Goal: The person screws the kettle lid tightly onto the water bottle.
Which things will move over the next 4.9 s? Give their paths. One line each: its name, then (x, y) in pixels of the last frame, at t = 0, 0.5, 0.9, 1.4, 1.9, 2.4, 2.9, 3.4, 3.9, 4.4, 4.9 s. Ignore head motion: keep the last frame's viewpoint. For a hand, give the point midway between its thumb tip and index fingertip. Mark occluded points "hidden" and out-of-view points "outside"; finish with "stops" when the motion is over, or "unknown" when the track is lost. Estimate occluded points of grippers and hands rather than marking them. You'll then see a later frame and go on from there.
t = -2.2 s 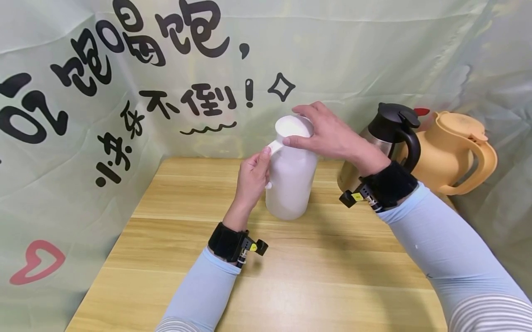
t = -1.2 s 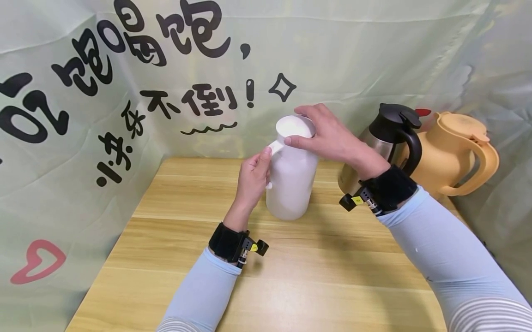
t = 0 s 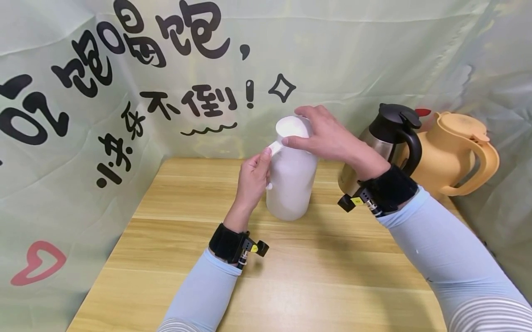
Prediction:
left hand: (272, 161) (272, 162) (272, 161) (272, 161) (272, 162) (272, 162) (272, 165) (279, 169) (286, 174) (292, 178) (294, 179)
right hand: (295, 124) (295, 123) (294, 124) (293, 124) (293, 123) (293, 126) (298, 130) (299, 131) (301, 133) stops

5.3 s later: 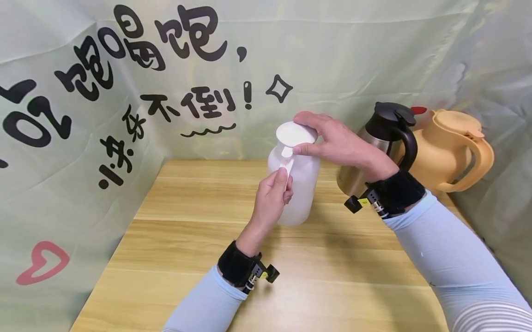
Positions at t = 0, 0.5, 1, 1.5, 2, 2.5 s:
white thermos jug: (293, 181) (295, 181) (293, 181) (297, 179) (299, 178) (302, 170)
white round lid with tab: (296, 135) (297, 134) (297, 134) (303, 132) (303, 131) (310, 123)
left hand: (292, 178) (294, 179) (294, 179) (305, 181) (302, 194) (289, 199)
right hand: (297, 135) (298, 134) (308, 135) (321, 152) (307, 174) (321, 163)

